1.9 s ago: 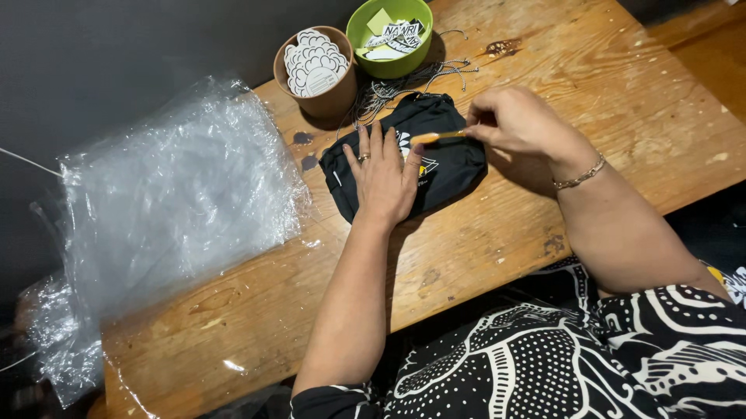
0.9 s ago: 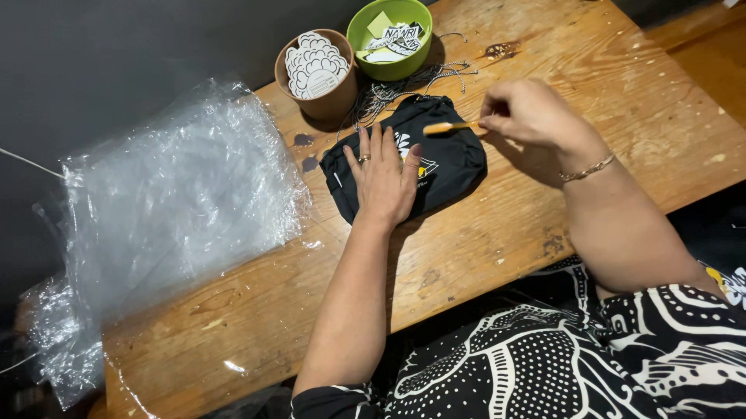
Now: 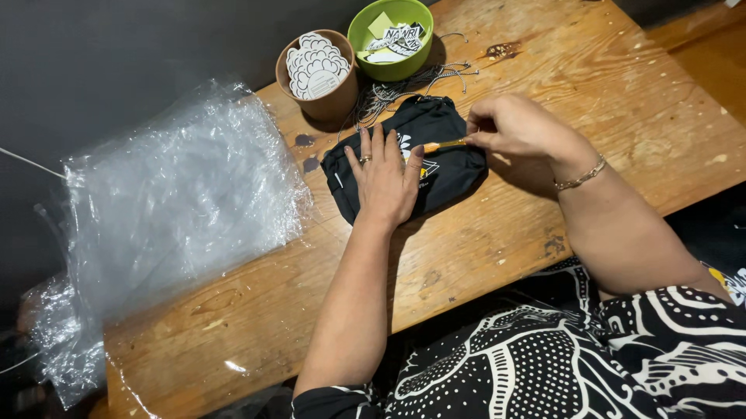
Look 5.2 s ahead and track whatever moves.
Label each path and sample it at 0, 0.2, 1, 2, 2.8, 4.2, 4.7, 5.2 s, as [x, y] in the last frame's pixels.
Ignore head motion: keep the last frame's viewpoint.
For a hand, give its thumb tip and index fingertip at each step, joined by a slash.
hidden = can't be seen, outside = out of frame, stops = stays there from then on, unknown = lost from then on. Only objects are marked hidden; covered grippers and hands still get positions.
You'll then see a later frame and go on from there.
orange toothbrush: [463, 142] [466, 138] [463, 145] [486, 120] [487, 116] [503, 85] [516, 116] [524, 126]
left hand: [422, 148]/[394, 134] [423, 148]/[395, 134] [425, 150]/[395, 134] [422, 150]/[398, 133] [428, 150]/[395, 130] [420, 154]/[384, 136] [426, 155]/[390, 134] [407, 144]/[391, 132]
right hand: [469, 144]/[474, 136] [472, 137]/[477, 130] [469, 145]/[476, 140] [496, 119]/[501, 117] [493, 112]/[498, 106] [516, 88]/[520, 77] [507, 121]/[519, 118] [432, 176]/[416, 128]

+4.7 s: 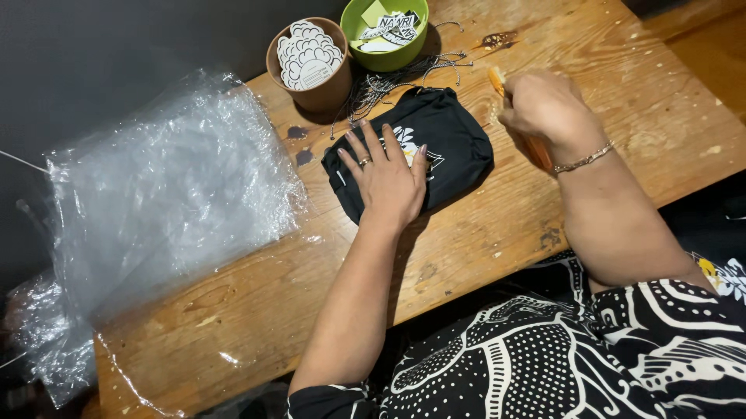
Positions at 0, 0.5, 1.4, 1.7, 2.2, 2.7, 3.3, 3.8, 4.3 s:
left hand: [422, 149]/[385, 127] [403, 138]/[386, 125] [405, 136]/[377, 122] stops
right hand: [504, 114]/[516, 111] [427, 169]/[411, 121] [423, 190]/[406, 150] [424, 169]/[405, 121] [417, 175]/[401, 143] [416, 187]/[404, 162] [423, 169]/[403, 138] [421, 190]/[402, 158] [411, 186]/[388, 156]

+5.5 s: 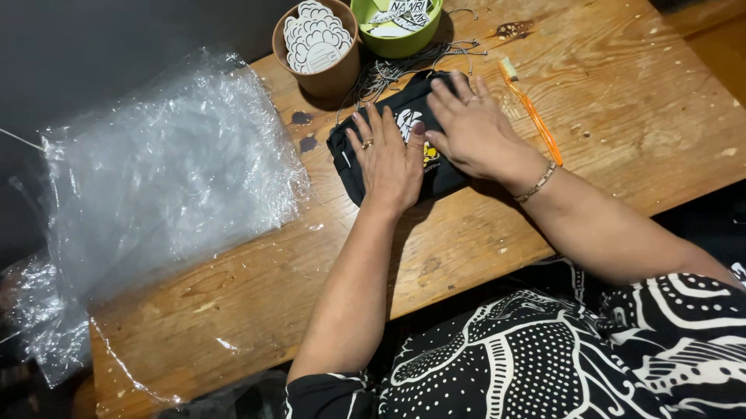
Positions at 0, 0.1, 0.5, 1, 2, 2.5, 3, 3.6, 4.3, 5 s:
left hand: [421, 125]/[387, 111] [422, 126]/[387, 112] [423, 127]/[376, 104] [429, 129]/[395, 108] [428, 130]/[376, 107] [429, 137]/[379, 113] [438, 137]/[393, 111] [426, 132]/[374, 116] stops
right hand: [426, 139]/[430, 99] [426, 144]/[422, 101] [442, 165]/[419, 121] [439, 167]/[421, 124] [431, 168]/[419, 127] [431, 167]/[421, 130] [435, 165]/[415, 118] [426, 168]/[426, 134] [431, 174]/[419, 132] [435, 157]/[416, 115]

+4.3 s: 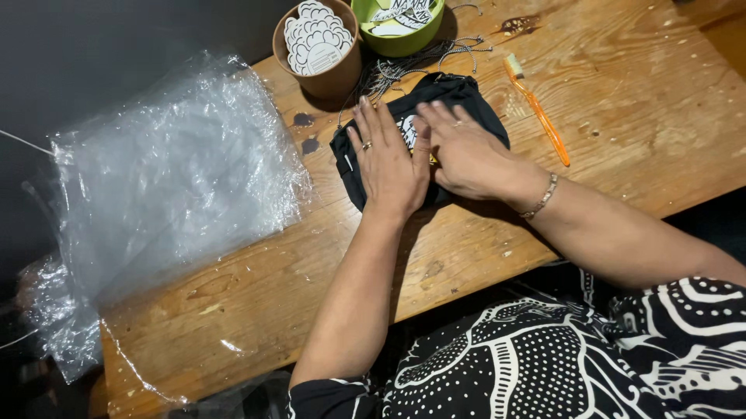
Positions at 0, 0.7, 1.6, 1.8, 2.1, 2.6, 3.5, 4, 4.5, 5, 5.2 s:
left hand: [429, 131]/[381, 104] [428, 133]/[387, 109] [425, 141]/[383, 114] [423, 142]/[382, 116] [427, 144]/[380, 126] [425, 146]/[381, 117] [418, 134]/[381, 109] [425, 139]/[398, 110] [422, 138]/[387, 112] [426, 140]/[396, 117] [427, 137]/[395, 114]
right hand: [435, 175]/[423, 132] [439, 157]/[419, 114] [453, 116]/[449, 74] [454, 116]/[447, 76] [455, 114]/[450, 80] [451, 115]/[447, 81] [424, 125]/[415, 104] [429, 124]/[417, 106] [344, 46]/[348, 41] [335, 41]/[325, 28] [326, 30]/[325, 18]

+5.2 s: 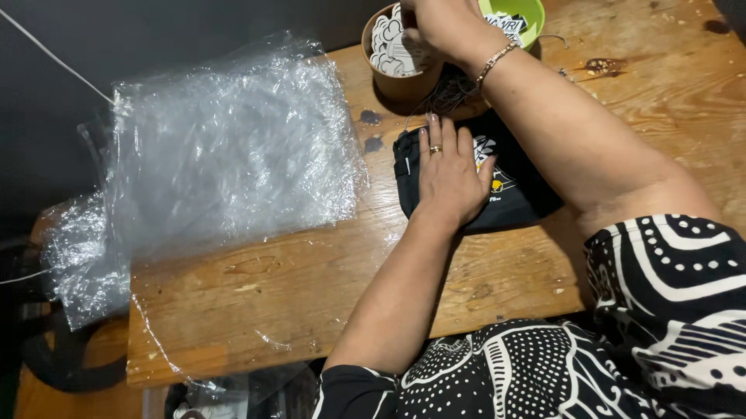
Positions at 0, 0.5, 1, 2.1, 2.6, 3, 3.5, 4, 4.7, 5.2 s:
black printed fabric pouch: [480, 175] [480, 175] [480, 175] [480, 175] [492, 170] [495, 200] [500, 211] stops
flower-shaped paper tag: hidden [405, 20] [471, 72] [469, 135] [476, 165] [488, 159] [485, 169] [487, 169] [486, 170] [487, 159]
thin gray tag string: hidden hidden hidden hidden hidden hidden hidden hidden [524, 87] [547, 84]
left hand: [492, 158]/[464, 129] [492, 157]/[462, 127] [442, 131]/[460, 140] [457, 131]/[458, 133] [467, 143]/[468, 151] [479, 140]/[474, 152] [478, 148]/[475, 154] [480, 149]/[475, 156] [480, 149]/[477, 155] [471, 146]/[481, 140]
right hand: [410, 34]/[412, 22] outside/[423, 23] [499, 65]/[496, 60] [494, 135]/[491, 123] [545, 104]/[543, 103] [530, 157]/[517, 129] [507, 97]/[498, 84] [506, 103]/[514, 91] [524, 81]/[533, 82] [560, 83]/[558, 83]

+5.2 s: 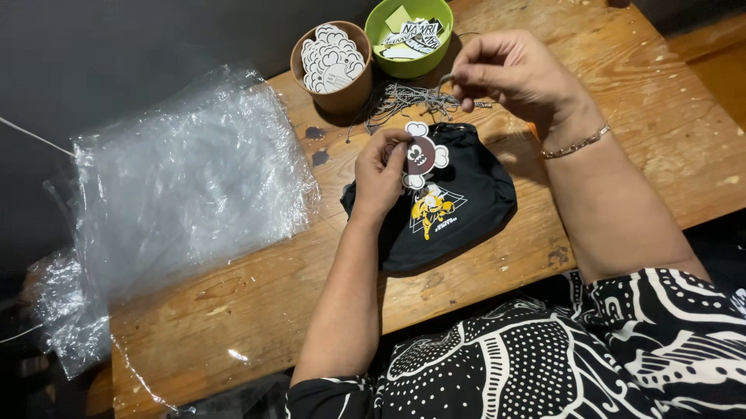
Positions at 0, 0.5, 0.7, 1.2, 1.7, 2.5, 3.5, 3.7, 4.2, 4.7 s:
thin gray tag string: [446, 80] [422, 155] [425, 156] [405, 142] [412, 135] stops
left hand: [403, 145]/[410, 138] [416, 143]/[417, 141] [413, 140]/[410, 139] [416, 150]/[421, 147] [420, 148]/[421, 147] [402, 136]/[399, 126] [416, 142]/[402, 124] [413, 142]/[400, 121] [410, 142]/[394, 116] [411, 142]/[397, 114]
right hand: [456, 78]/[457, 77] [427, 162]/[430, 160] [440, 167]/[449, 162] [410, 144]/[414, 136] [418, 134]/[415, 132] [418, 132]/[422, 131] [412, 133]/[426, 131] [411, 132]/[424, 130] [416, 131]/[420, 125] [412, 133]/[409, 129]

